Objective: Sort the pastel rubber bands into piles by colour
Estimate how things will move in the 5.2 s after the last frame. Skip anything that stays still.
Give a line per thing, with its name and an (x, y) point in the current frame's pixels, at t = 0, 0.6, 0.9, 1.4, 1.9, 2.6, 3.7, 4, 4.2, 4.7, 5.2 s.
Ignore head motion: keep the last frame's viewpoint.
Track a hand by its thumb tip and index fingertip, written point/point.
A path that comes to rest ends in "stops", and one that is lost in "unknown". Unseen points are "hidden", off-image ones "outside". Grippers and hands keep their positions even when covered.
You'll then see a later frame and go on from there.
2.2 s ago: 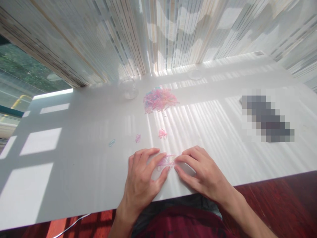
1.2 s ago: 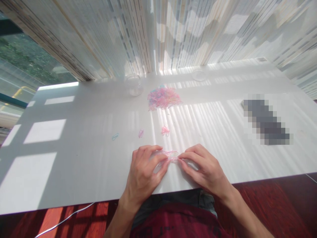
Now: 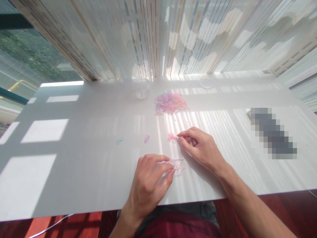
small tangle of pastel rubber bands: (176, 165) (177, 164) (175, 164) (170, 165) (170, 165) (172, 164) (174, 164) (174, 163) (175, 164) (175, 166) (178, 165)
pink rubber band: hidden hidden hidden hidden (171, 162) (176, 145) (173, 137) hidden hidden hidden hidden
left hand: (170, 168)/(174, 169) (169, 167)/(174, 167) (165, 165)/(170, 165) (163, 164)/(167, 162) (163, 164)/(168, 163) (163, 163)/(166, 159) (163, 164)/(168, 162) (164, 164)/(170, 163) (165, 164)/(169, 162) (172, 166)/(173, 157) (172, 166)/(174, 162)
right hand: (181, 138)/(178, 139) (180, 138)/(177, 140) (181, 141)/(178, 142) (179, 163)/(174, 162) (176, 165)/(174, 163) (181, 148)/(180, 149) (182, 138)/(175, 135) (180, 140)/(173, 137) (186, 141)/(178, 138) (188, 170)/(182, 164) (188, 166)/(184, 165)

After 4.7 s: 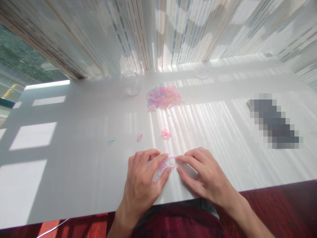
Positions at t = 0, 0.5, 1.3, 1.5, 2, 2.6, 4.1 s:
small tangle of pastel rubber bands: (169, 164) (172, 163) (161, 167) (160, 166) (160, 166) (164, 164) (161, 169)
light blue rubber band: hidden hidden (129, 157) (106, 144) (106, 143) (106, 141) hidden
left hand: (166, 165)/(167, 155) (166, 165)/(168, 161) (124, 160)/(125, 158) (100, 146)/(102, 144) (100, 145)/(103, 142) (157, 170)/(160, 164) (154, 170)/(159, 169)
right hand: (182, 168)/(177, 161) (183, 164)/(179, 163) (180, 165)/(175, 165) (178, 164)/(175, 164) (177, 164)/(174, 164) (178, 162)/(174, 163) (173, 171)/(163, 165)

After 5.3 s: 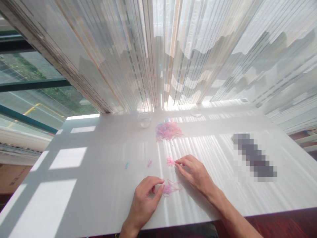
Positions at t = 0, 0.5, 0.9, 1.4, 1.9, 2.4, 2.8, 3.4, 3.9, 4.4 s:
left hand: (161, 186)/(163, 184) (160, 184)/(163, 184) (160, 182)/(163, 184) (160, 183)/(163, 185) (160, 182)/(163, 184) (161, 189)/(165, 187) (163, 192)/(165, 189) (162, 193)/(163, 190) stops
right hand: (179, 164)/(176, 165) (177, 162)/(173, 162) (177, 162)/(174, 162) (178, 162)/(174, 163) (177, 162)/(175, 163) (180, 180)/(176, 181) (172, 188)/(168, 186) (174, 187)/(169, 187) (171, 193)/(167, 192) (175, 186)/(172, 185)

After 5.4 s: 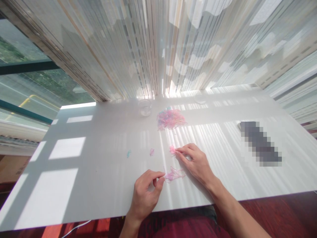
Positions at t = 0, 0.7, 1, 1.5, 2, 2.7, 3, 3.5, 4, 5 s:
purple rubber band: hidden hidden hidden hidden hidden hidden (174, 180) (148, 154) stops
left hand: (161, 178)/(164, 178) (161, 177)/(164, 178) (161, 178)/(165, 179) (159, 174)/(163, 171) (161, 170)/(163, 172) (167, 179)/(169, 179) (170, 180)/(172, 180) (143, 155)/(143, 155) (148, 157)/(147, 157) (165, 178)/(167, 178)
right hand: (178, 152)/(175, 152) (183, 151)/(178, 151) (183, 157)/(177, 158) (185, 161)/(178, 161) (187, 169)/(181, 169) (179, 186)/(176, 179) (180, 182)/(178, 171) (181, 177)/(177, 180) stops

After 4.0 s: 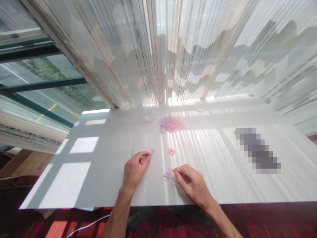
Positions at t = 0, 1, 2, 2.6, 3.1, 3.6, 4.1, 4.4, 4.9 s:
left hand: (149, 155)/(149, 155) (163, 174)/(165, 175) (165, 176)/(167, 175) (163, 175)/(165, 174) (164, 175)/(166, 171) (166, 175)/(167, 172) stops

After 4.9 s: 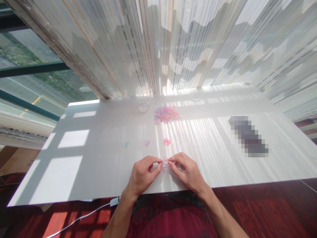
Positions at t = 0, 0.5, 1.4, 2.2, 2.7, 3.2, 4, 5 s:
pink rubber band: hidden (167, 161) (168, 142) (168, 142) (167, 141) (168, 143) hidden hidden
purple rubber band: hidden hidden hidden hidden hidden hidden (160, 161) (145, 145)
left hand: (161, 164)/(162, 164) (160, 162)/(160, 162) (156, 160)/(158, 161) (157, 159)/(158, 161) (157, 159)/(158, 161) (155, 162)/(161, 160) (156, 163)/(158, 159) (142, 148)/(143, 148)
right hand: (171, 163)/(168, 163) (170, 162)/(168, 163) (171, 143)/(170, 144) (171, 143)/(171, 145) (171, 144)/(169, 143) (171, 145)/(169, 144) (173, 162)/(170, 162) (174, 160)/(171, 161)

